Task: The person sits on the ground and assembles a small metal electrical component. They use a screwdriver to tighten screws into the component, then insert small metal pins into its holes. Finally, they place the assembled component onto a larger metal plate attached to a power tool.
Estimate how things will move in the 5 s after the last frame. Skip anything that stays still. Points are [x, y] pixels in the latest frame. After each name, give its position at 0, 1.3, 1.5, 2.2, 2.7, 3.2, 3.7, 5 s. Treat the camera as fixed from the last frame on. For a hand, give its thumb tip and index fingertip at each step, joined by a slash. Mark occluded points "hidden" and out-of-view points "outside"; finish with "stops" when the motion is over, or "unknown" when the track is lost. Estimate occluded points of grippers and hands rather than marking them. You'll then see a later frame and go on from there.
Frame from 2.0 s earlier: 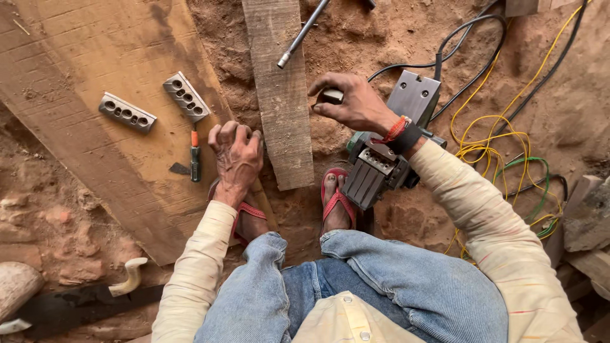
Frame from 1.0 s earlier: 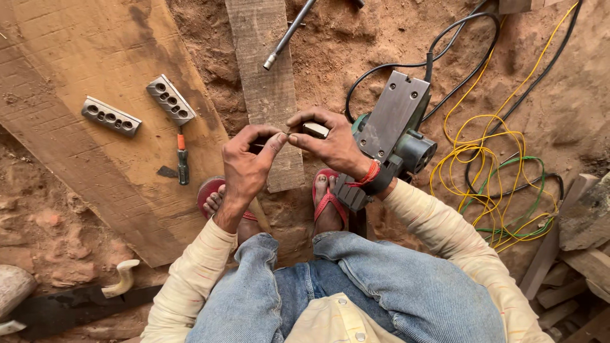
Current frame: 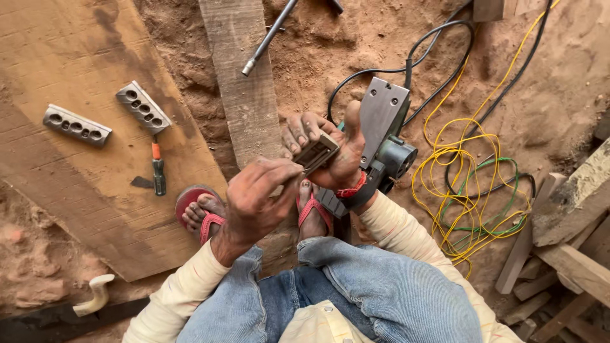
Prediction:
left hand: [297, 175]/[294, 166] [309, 174]/[301, 166] [309, 178]/[303, 169] [306, 181]/[307, 168] [308, 174]/[300, 175] [310, 175]/[305, 168] [302, 177]/[302, 167] [305, 171]/[299, 162]
right hand: [362, 102]/[319, 139] [381, 129]/[324, 148] [374, 139]/[319, 154] [378, 134]/[323, 150] [360, 159]/[311, 161] [366, 156]/[314, 157] [378, 130]/[325, 150] [381, 116]/[329, 131]

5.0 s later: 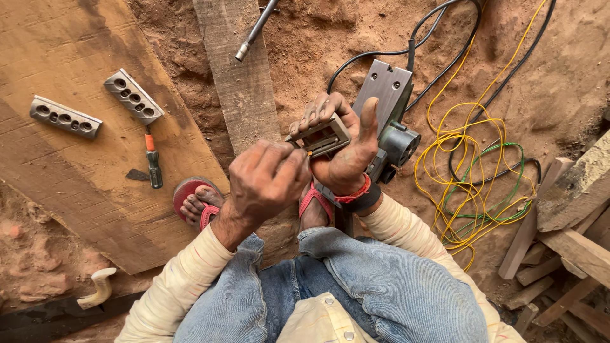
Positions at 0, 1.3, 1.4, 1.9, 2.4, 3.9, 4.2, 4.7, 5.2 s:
left hand: [304, 160]/[298, 151] [312, 164]/[306, 163] [311, 164]/[305, 162] [314, 163]/[308, 156] [314, 164]/[309, 151] [317, 160]/[312, 157] [325, 156]/[320, 152] [321, 161]/[318, 157] [316, 165]/[318, 153]
right hand: [382, 102]/[329, 119] [381, 111]/[326, 134] [381, 111]/[327, 133] [383, 113]/[327, 134] [384, 108]/[328, 128] [384, 103]/[330, 128] [374, 105]/[328, 129] [372, 107]/[325, 133] [365, 108]/[321, 134]

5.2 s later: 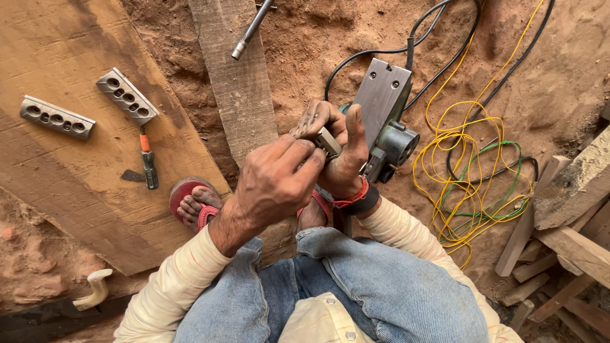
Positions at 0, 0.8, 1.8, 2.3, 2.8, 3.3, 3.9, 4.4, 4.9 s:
small rectangular metal frame: [326, 143] [326, 143] [323, 148] [321, 147] [321, 143] [318, 145] [319, 143] [266, 116] [339, 12]
left hand: [314, 165]/[316, 153] [321, 162]/[317, 154] [330, 165]/[321, 159] [332, 163]/[321, 154] [309, 165]/[299, 131] [306, 164]/[296, 134] [309, 167]/[299, 132] [265, 137]/[243, 105] [261, 146]/[250, 112]
right hand: [364, 107]/[319, 134] [360, 109]/[319, 139] [356, 115]/[312, 136] [355, 105]/[316, 129] [357, 83]/[328, 121] [362, 90]/[331, 132] [348, 91]/[328, 127] [286, 119]/[273, 106] outside

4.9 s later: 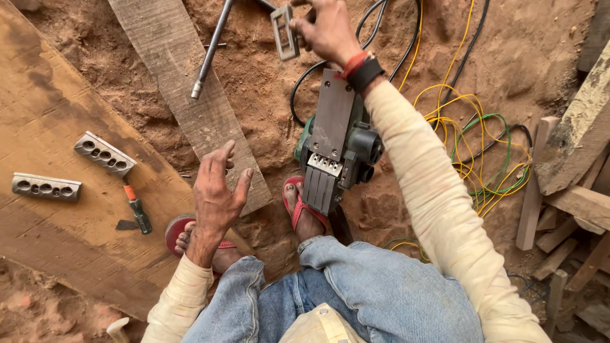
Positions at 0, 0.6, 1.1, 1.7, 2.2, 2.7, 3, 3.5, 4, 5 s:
green electric planer: [332, 143] [336, 140] [354, 150] [291, 124] [279, 128] [274, 116] stops
metal blade holder with holes: [105, 154] [105, 154] [105, 154] [105, 154] [105, 154] [105, 154] [105, 154] [118, 146] [141, 154] [252, 95]
left hand: [248, 171]/[229, 142] [315, 197]/[315, 194] [302, 183]/[304, 173] [258, 50]/[235, 48] [264, 28]/[241, 27] [233, 42]/[216, 22] [127, 66]/[113, 52] [153, 154]/[90, 107] [123, 163]/[128, 109] [239, 102]/[235, 92]
right hand: [279, 8]/outside [328, 88]/[320, 66] [403, 81]/[389, 75] [333, 161]/[350, 129] [281, 190]/[308, 150] [329, 139]/[323, 111] [359, 102]/[351, 88] [347, 55]/[342, 36] [303, 72]/[294, 59] [264, 75]/[256, 55]

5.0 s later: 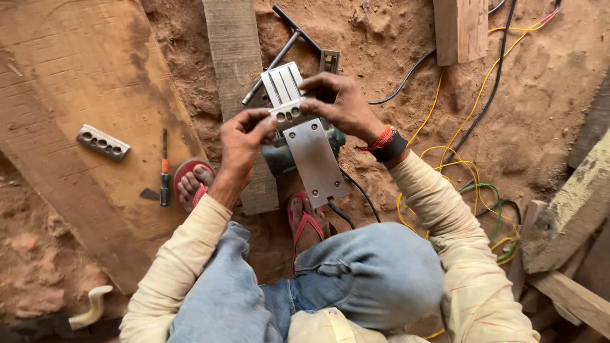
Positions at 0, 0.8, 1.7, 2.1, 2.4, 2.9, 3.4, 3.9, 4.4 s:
metal blade holder with holes: [289, 113] [303, 128] stops
left hand: [272, 119]/[271, 110] [286, 133]/[280, 135] [280, 129]/[274, 129] [285, 148]/[282, 137] [284, 145]/[282, 136] [281, 144]/[278, 134] [283, 144]/[281, 134] [281, 148]/[278, 138] [284, 149]/[281, 140]
right hand: [301, 102]/[299, 86] [317, 127]/[317, 114] [319, 133]/[320, 114] [320, 131]/[319, 124] [317, 130]/[319, 124] [310, 125]/[320, 114] [314, 126]/[321, 115] [315, 131]/[321, 116] [316, 132]/[322, 117]

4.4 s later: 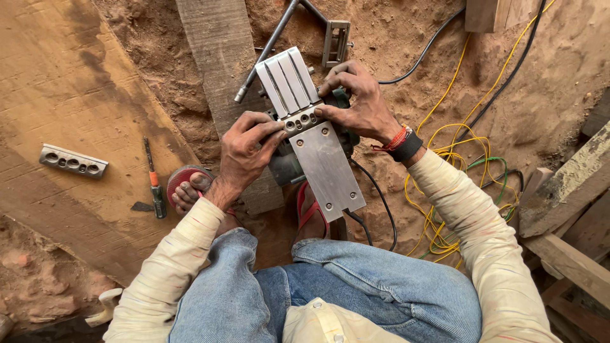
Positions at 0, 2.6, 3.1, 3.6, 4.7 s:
right hand: [319, 112]/[325, 94] outside outside outside outside

